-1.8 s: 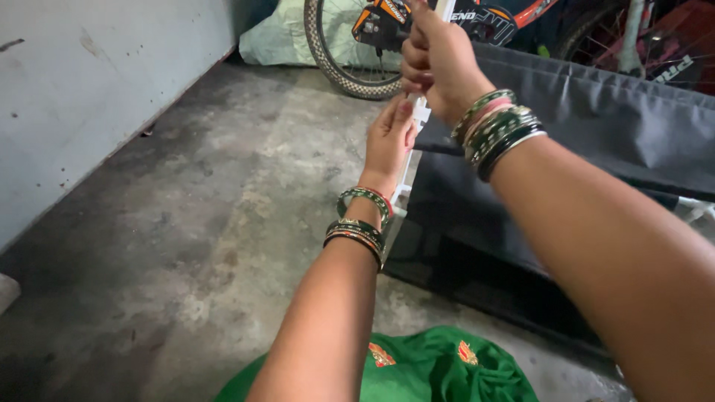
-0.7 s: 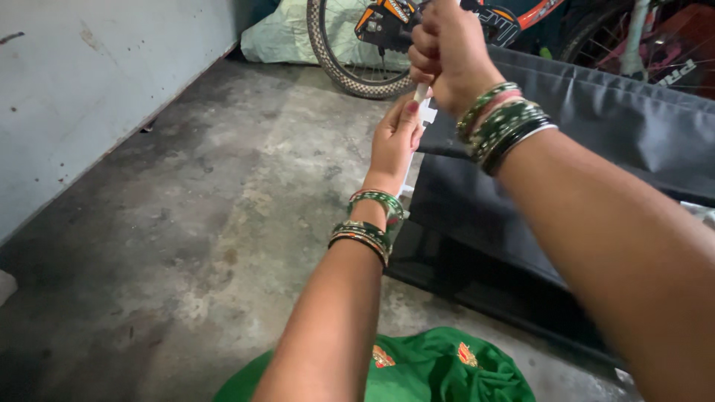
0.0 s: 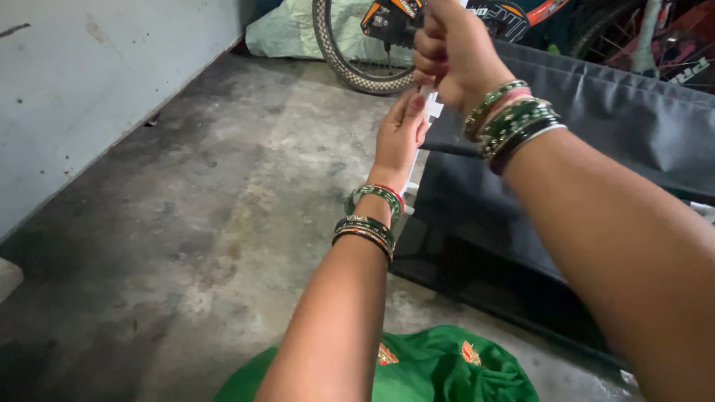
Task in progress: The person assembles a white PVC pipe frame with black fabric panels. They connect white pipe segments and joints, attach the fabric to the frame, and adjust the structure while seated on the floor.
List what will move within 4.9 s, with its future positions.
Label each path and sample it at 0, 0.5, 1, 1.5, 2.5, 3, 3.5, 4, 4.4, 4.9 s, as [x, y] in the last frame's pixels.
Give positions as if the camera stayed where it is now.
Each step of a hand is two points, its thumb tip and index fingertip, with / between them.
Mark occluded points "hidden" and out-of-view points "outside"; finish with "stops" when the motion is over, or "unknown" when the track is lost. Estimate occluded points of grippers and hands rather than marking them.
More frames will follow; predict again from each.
short white pipe: [447, 38] [447, 37] [454, 35] [449, 37] [460, 35] [464, 17] [534, 28] [615, 15] outside outside
white pipe rack with black fabric shelves: [559, 190] [556, 189] [561, 187] [561, 187] [560, 194] [566, 195] [589, 217] [638, 225] stops
left hand: [420, 101]/[434, 101] [419, 100]/[432, 103] [421, 102]/[431, 95] [421, 101]/[434, 96] [427, 101]/[440, 96] [427, 98]/[440, 101] [426, 100]/[441, 91] [459, 28]/outside outside outside
right hand: outside/[449, 34] outside/[437, 35] outside/[435, 24] outside/[443, 32] outside/[459, 42] outside/[454, 38] [512, 4]/[523, 52] [620, 34]/[616, 33] outside outside

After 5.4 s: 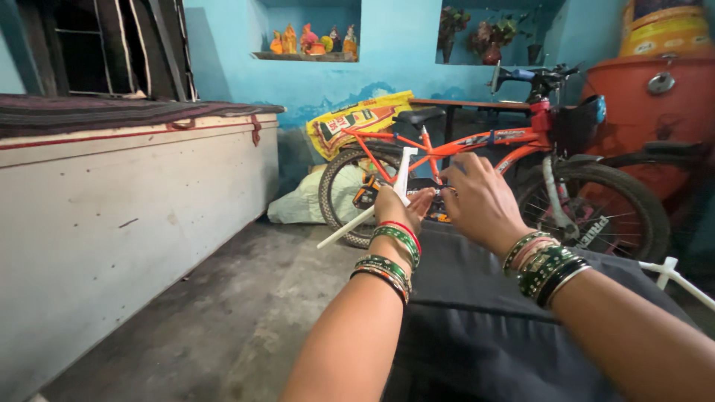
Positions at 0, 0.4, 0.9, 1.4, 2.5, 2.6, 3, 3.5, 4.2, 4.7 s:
short white pipe: [349, 227] [354, 220] [384, 211] [411, 202] [326, 196] [338, 208] [373, 210] [427, 213] [546, 244] outside
white plastic side bar with sockets: [403, 173] [404, 169] [402, 153] [383, 154] [390, 167] [394, 170] [392, 163] [386, 165] [381, 155] [381, 155]
left hand: [389, 184]/[409, 184] [414, 193]/[389, 173] [397, 165]/[402, 140] [389, 153]/[386, 143] [355, 170]/[370, 175] [364, 188]/[381, 187] [392, 184]/[385, 166] [389, 176]/[383, 176] [517, 231]/[527, 225] outside
right hand: [443, 194]/[442, 173] [421, 201]/[424, 185] [404, 217]/[416, 207] [419, 223]/[420, 224] [413, 202]/[422, 173] [395, 195]/[401, 170] [406, 171]/[397, 165] [436, 176]/[430, 184] [563, 244]/[564, 269] outside

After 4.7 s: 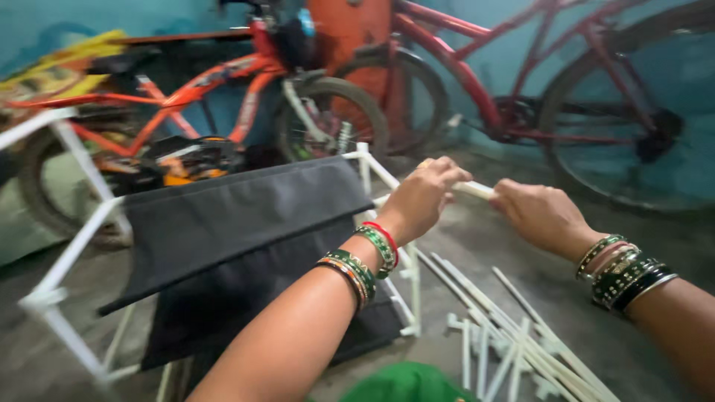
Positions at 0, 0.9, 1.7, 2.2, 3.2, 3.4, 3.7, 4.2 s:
short white pipe: [480, 191] [564, 295] [526, 329] [529, 329] hidden hidden hidden hidden
left hand: [452, 199]/[468, 179] [524, 280]/[514, 285] [515, 344]/[501, 333] [499, 328]/[496, 323] [411, 200]/[414, 195] [336, 183]/[339, 182] [220, 183]/[221, 183] [97, 202]/[87, 195]
right hand: [492, 198]/[503, 197] [564, 304]/[567, 301] [524, 337]/[530, 324] [522, 331]/[529, 318] [422, 221]/[423, 203] [358, 202]/[357, 185] [255, 194]/[253, 171] [136, 199]/[134, 171]

